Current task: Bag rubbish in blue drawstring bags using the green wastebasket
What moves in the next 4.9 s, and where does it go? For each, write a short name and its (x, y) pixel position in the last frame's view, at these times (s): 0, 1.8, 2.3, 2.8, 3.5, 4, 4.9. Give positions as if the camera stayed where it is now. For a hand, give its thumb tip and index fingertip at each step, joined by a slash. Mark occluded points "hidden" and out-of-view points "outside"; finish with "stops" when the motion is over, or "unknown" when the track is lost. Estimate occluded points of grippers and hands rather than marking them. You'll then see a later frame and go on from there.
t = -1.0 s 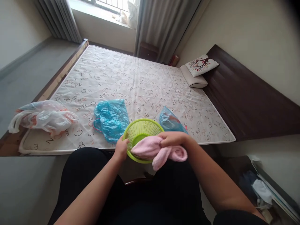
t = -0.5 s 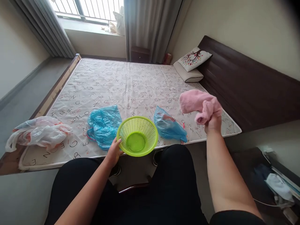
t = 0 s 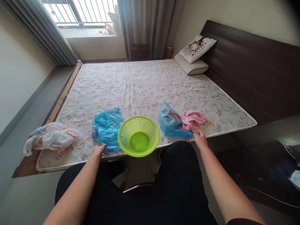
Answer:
pink cloth: (193, 119) hidden (140, 78) (97, 123) (98, 130) stops
empty blue drawstring bag: (107, 128) (105, 175) (109, 170) (102, 175) (93, 178) (75, 208) (132, 194)
blue drawstring bag with rubbish: (172, 121) hidden (132, 99) (78, 118) (69, 140) stops
left hand: (109, 143)/(104, 142) (79, 181)/(77, 184) (79, 174)/(85, 173) (69, 185)/(79, 181) (50, 202)/(53, 191) unknown

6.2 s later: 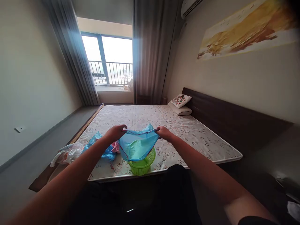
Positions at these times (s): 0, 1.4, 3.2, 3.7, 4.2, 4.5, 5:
empty blue drawstring bag: (137, 144) (138, 153) (138, 144) (142, 149) (143, 153) (143, 151) (142, 153)
left hand: (125, 132)/(127, 130) (128, 178)/(124, 161) (141, 126)/(139, 125) unknown
right hand: (151, 131)/(156, 132) (155, 145)/(153, 143) (147, 159)/(151, 141) (143, 159)/(146, 147) (145, 161)/(144, 158) (151, 151)/(152, 145) (141, 166)/(143, 156)

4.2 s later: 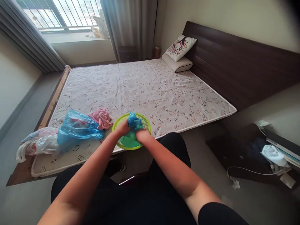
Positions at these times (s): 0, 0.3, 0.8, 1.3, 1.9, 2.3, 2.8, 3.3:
green plastic wastebasket: (131, 132) (131, 132) (131, 132) (131, 132) (131, 132) (131, 132) (131, 139) (132, 135)
empty blue drawstring bag: (132, 130) (131, 130) (129, 137) (130, 141) (132, 139) (131, 132) (131, 138) (132, 135)
left hand: (133, 126)/(133, 122) (127, 134)/(129, 127) (130, 151)/(121, 130) (101, 145)/(101, 145) (112, 144)/(109, 138) (109, 129)/(108, 130) (120, 126)/(120, 126) (109, 127)/(109, 126)
right hand: (136, 138)/(134, 134) (141, 129)/(141, 121) (128, 154)/(130, 140) (154, 134)/(152, 134) (152, 136)/(153, 131) (147, 119)/(148, 121) (137, 121)/(140, 121) (146, 119)/(147, 120)

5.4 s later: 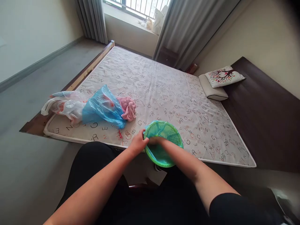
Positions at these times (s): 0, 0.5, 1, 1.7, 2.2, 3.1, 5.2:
green plastic wastebasket: (163, 144) (162, 142) (160, 135) stops
empty blue drawstring bag: (164, 141) (162, 140) (160, 133) stops
white and orange plastic bag: (66, 105) (66, 105) (66, 105) (71, 104) (81, 124) (106, 175) (84, 186)
left hand: (146, 139)/(146, 131) (145, 138)/(145, 130) (143, 132)/(142, 125) (77, 110)/(71, 109) unknown

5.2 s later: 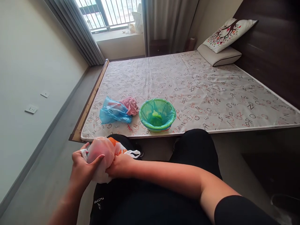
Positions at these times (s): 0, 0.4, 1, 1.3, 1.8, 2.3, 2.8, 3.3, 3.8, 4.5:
white and orange plastic bag: (105, 157) (109, 160) (112, 158) (114, 159) (112, 164) (108, 175) (98, 183) (106, 182) (114, 177) (106, 171)
left hand: (103, 153)/(87, 149) (107, 153)/(102, 148) (109, 152)/(104, 148) (108, 153)/(107, 149) (109, 159)/(112, 157) (104, 166)/(102, 168) (95, 179)/(87, 171) (103, 169)/(102, 168) (108, 165)/(110, 164) (111, 156)/(109, 158)

